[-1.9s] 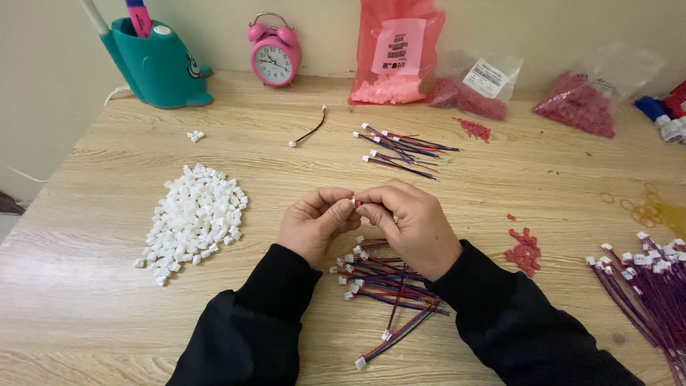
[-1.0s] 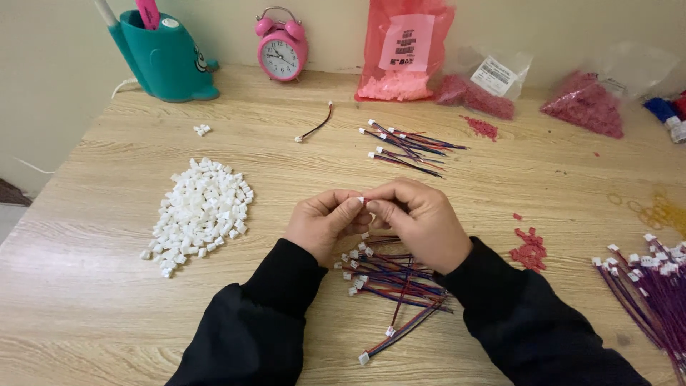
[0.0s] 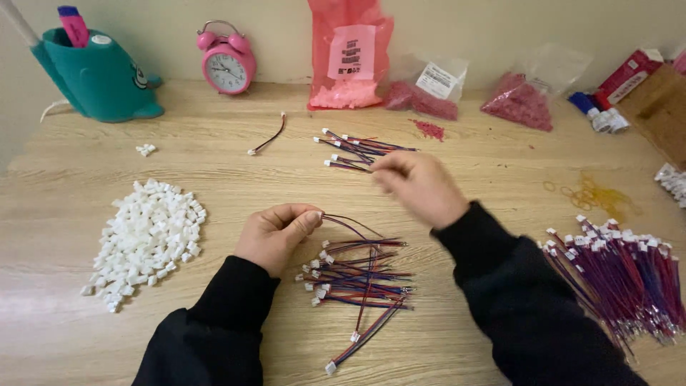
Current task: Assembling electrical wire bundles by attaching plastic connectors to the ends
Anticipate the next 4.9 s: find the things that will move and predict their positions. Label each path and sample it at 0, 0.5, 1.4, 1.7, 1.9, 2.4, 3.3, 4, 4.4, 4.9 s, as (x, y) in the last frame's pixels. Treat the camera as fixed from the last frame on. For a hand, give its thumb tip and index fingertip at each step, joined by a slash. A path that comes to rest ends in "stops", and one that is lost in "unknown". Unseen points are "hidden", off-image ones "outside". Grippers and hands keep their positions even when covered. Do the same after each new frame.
red-blue wire lead with white connector: (352, 225) (356, 242) (356, 242) (356, 242) (356, 242) (356, 242) hidden hidden hidden hidden
red-blue wire lead with white connector: (352, 166) (347, 167) (332, 204) (327, 186) (331, 201) (332, 203) (330, 209) (322, 212) (323, 215) (327, 220)
red-blue wire lead with white connector: (358, 161) (350, 163) (334, 213) stops
small red plastic clip: hidden hidden (336, 172) (343, 165) (348, 160) (361, 146) (316, 209) (317, 215) (321, 216) hidden
left hand: (317, 214)/(318, 213) (316, 208)/(317, 208) (312, 206)/(311, 200) (308, 203)/(305, 198) (307, 204)/(305, 199) (308, 203)/(308, 195) (313, 207)/(307, 191) (316, 213)/(311, 187) (317, 215)/(310, 186) (328, 224)/(325, 193)
right hand: (377, 176)/(371, 171) (359, 172)/(366, 170) (364, 170)/(356, 172) (337, 173)/(336, 166) (333, 176)/(335, 173) (369, 149)/(362, 142) (316, 211)/(309, 206) (316, 211)/(310, 204) (317, 220)/(314, 214) (318, 223)/(318, 215)

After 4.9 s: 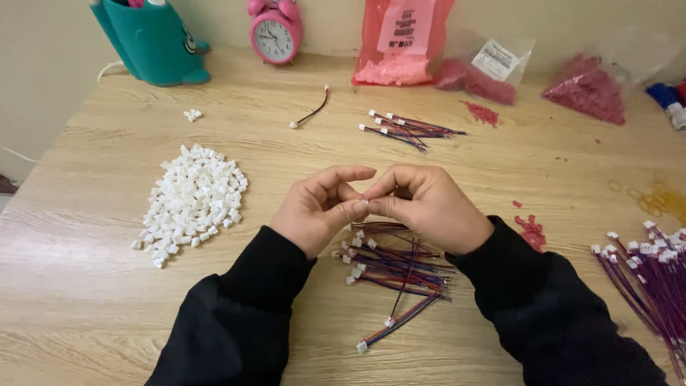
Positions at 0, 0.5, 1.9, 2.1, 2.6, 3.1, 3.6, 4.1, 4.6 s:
red-blue wire lead with white connector: (371, 202) (403, 204) (396, 229) (396, 229) (396, 229) hidden hidden hidden hidden
red-blue wire lead with white connector: (379, 195) (379, 195) (383, 184) (384, 185) (384, 180) (378, 177) (382, 186) (383, 191) (373, 196)
small red plastic clip: hidden hidden hidden hidden (455, 161) (375, 180) (369, 189) (368, 193) (368, 196)
left hand: (369, 206)/(369, 174) (349, 194)/(346, 173) (351, 190)/(350, 178) (353, 187)/(351, 179) (356, 186)/(353, 176) (357, 184)/(359, 173) (362, 190)/(355, 173) (361, 194)/(353, 175) (365, 196)/(362, 175)
right hand: (361, 204)/(362, 196) (399, 201)/(392, 198) (507, 198)/(508, 190) (502, 199)/(505, 194) (462, 165)/(456, 157) (375, 177)/(371, 169) (364, 189)/(362, 182) (366, 192)/(362, 189) (370, 202)/(368, 195)

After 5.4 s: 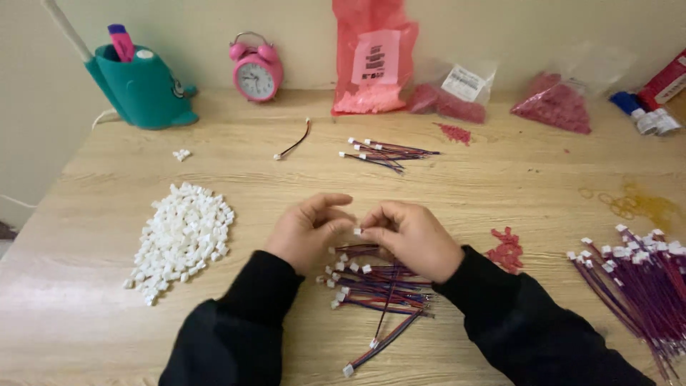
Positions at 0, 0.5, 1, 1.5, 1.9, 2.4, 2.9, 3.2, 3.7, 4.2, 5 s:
red-blue wire lead with white connector: (371, 232) (388, 251) (388, 251) (388, 251) (388, 251) hidden hidden hidden hidden hidden hidden
red-blue wire lead with white connector: (372, 162) (372, 162) (365, 169) (370, 211) (368, 198) (354, 213) (357, 216) (358, 220) (358, 230) (360, 230) (361, 243)
small red plastic clip: hidden hidden hidden hidden (495, 199) (358, 211) (348, 219) (348, 223) (355, 230) (357, 230) (360, 242)
left hand: (353, 226)/(351, 203) (343, 165)/(346, 147) (334, 170)/(334, 165) (333, 211)/(339, 206) (337, 218)/(336, 203) (344, 216)/(342, 203) (344, 218)/(339, 200) (347, 221)/(341, 203) (353, 233)/(350, 206) (356, 231)/(353, 202) (362, 246)/(352, 208)
right hand: (363, 238)/(364, 231) (520, 213)/(514, 212) (492, 230)/(496, 230) (486, 229)/(489, 224) (503, 198)/(498, 195) (362, 210)/(357, 203) (345, 223)/(347, 217) (348, 222)/(343, 221) (355, 237)/(353, 234) (357, 234)/(359, 231) (357, 244)/(358, 241)

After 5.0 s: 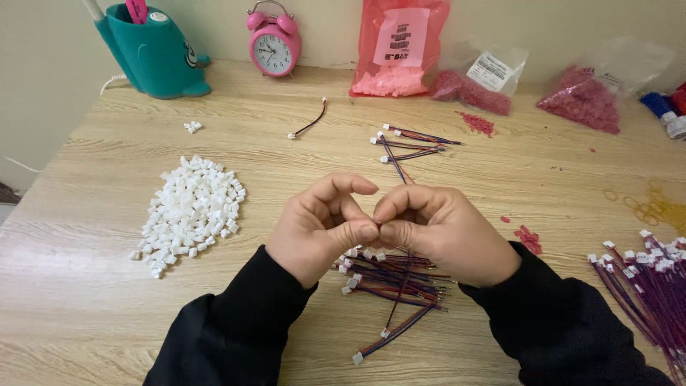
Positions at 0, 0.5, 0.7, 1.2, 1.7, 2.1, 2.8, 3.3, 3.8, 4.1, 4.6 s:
red-blue wire lead with white connector: (379, 227) (377, 223) (378, 230) (376, 222) (392, 219) (403, 235) hidden hidden hidden hidden hidden
red-blue wire lead with white connector: (393, 161) (393, 161) (393, 161) (393, 161) (393, 161) (391, 149) (394, 226) (385, 215) (382, 208) (381, 205) (369, 200)
small red plastic clip: hidden hidden hidden hidden hidden hidden hidden hidden hidden (405, 180) (374, 201)
left hand: (380, 230)/(372, 190) (370, 220)/(365, 177) (374, 229)/(371, 186) (376, 222)/(371, 178) (369, 211)/(366, 189) (367, 209)/(368, 203) (362, 212)/(360, 209) (348, 195)/(349, 186) (348, 191)/(350, 190) (347, 191)/(349, 185) (351, 191)/(352, 191)
right hand: (376, 228)/(377, 224) (377, 220)/(371, 220) (376, 228)/(374, 226) (376, 219)/(371, 221) (392, 173)/(387, 174) (386, 159)/(398, 159) (446, 223)/(448, 219) (499, 218)/(506, 217) (495, 189)/(497, 192) (412, 190)/(401, 175) (375, 199)/(373, 196)

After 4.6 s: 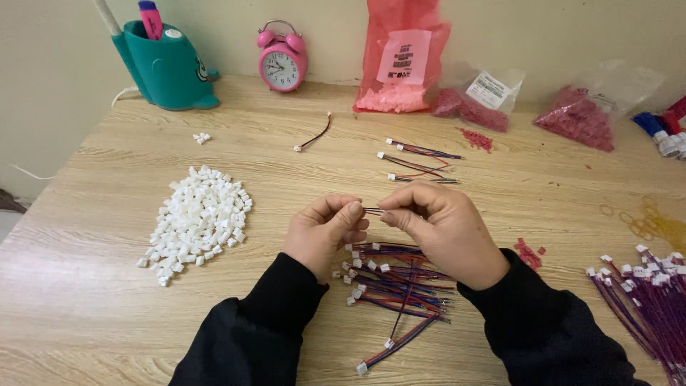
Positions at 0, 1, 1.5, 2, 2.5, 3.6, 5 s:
red-blue wire lead with white connector: (375, 211) (396, 218) (402, 217) (402, 218) (389, 221) (400, 224) hidden
red-blue wire lead with white connector: (422, 179) (422, 179) (422, 179) (422, 179) (422, 179) (422, 179) (382, 210)
left hand: (358, 203)/(358, 203) (364, 211)/(359, 203) (365, 212)/(369, 211) (364, 213)/(366, 223) (367, 217)/(370, 219) (378, 221)/(382, 230) (360, 217)/(363, 205)
right hand: (382, 211)/(381, 207) (370, 222)/(368, 213) (373, 217)/(370, 206) (372, 220)/(368, 211) (370, 227)/(364, 222) (377, 231)/(376, 224) (389, 225)/(398, 214)

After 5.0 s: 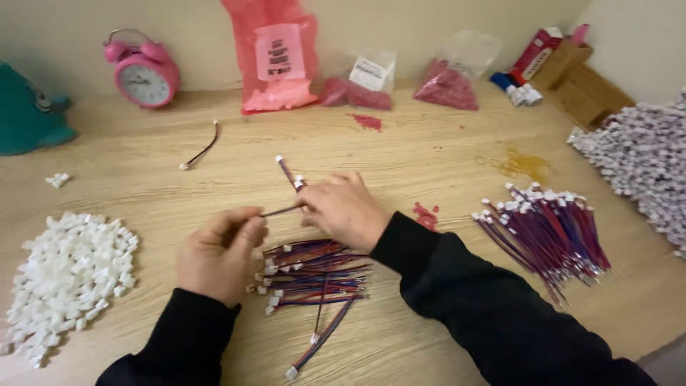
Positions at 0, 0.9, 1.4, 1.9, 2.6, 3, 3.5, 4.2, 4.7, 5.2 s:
red-blue wire lead with white connector: (283, 210) (278, 204) (282, 205) (281, 206) (282, 205) (285, 206) (256, 210) (273, 214) (275, 217) (268, 235)
small red plastic clip: hidden hidden hidden hidden hidden (393, 173) (259, 218) (259, 218) (260, 221) (271, 234)
left hand: (262, 223)/(262, 210) (240, 214)/(239, 207) (242, 215)/(242, 207) (242, 215)/(239, 204) (253, 212)/(252, 207) (251, 215)/(252, 207) (255, 211)/(255, 201) (259, 220)/(256, 204) (262, 219)/(253, 201) (270, 235)/(258, 205)
right hand: (294, 223)/(302, 210) (407, 203)/(414, 205) (431, 209)/(430, 201) (427, 204)/(429, 202) (443, 185)/(444, 182) (406, 181)/(392, 172) (265, 226)/(257, 211) (259, 221)/(257, 212) (258, 224)/(253, 217) (269, 232)/(265, 227)

